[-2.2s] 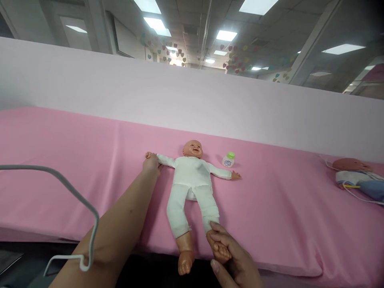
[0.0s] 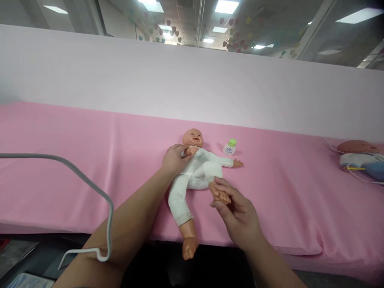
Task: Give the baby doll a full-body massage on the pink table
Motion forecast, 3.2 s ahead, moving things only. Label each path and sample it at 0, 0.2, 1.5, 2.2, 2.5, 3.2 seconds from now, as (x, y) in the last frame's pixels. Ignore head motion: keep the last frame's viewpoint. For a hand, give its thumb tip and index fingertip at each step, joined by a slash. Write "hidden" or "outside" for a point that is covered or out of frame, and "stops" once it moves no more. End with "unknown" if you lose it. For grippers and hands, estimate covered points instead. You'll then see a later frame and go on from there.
left hand: (192, 156)/(191, 148) (192, 158)/(192, 151) (165, 139)/(165, 139) (192, 158)/(196, 151) (176, 142)/(176, 141) unknown
right hand: (215, 203)/(215, 187) (210, 186)/(209, 174) (223, 237)/(218, 218) (204, 190)/(203, 173) (213, 216)/(211, 197) (218, 238)/(213, 218)

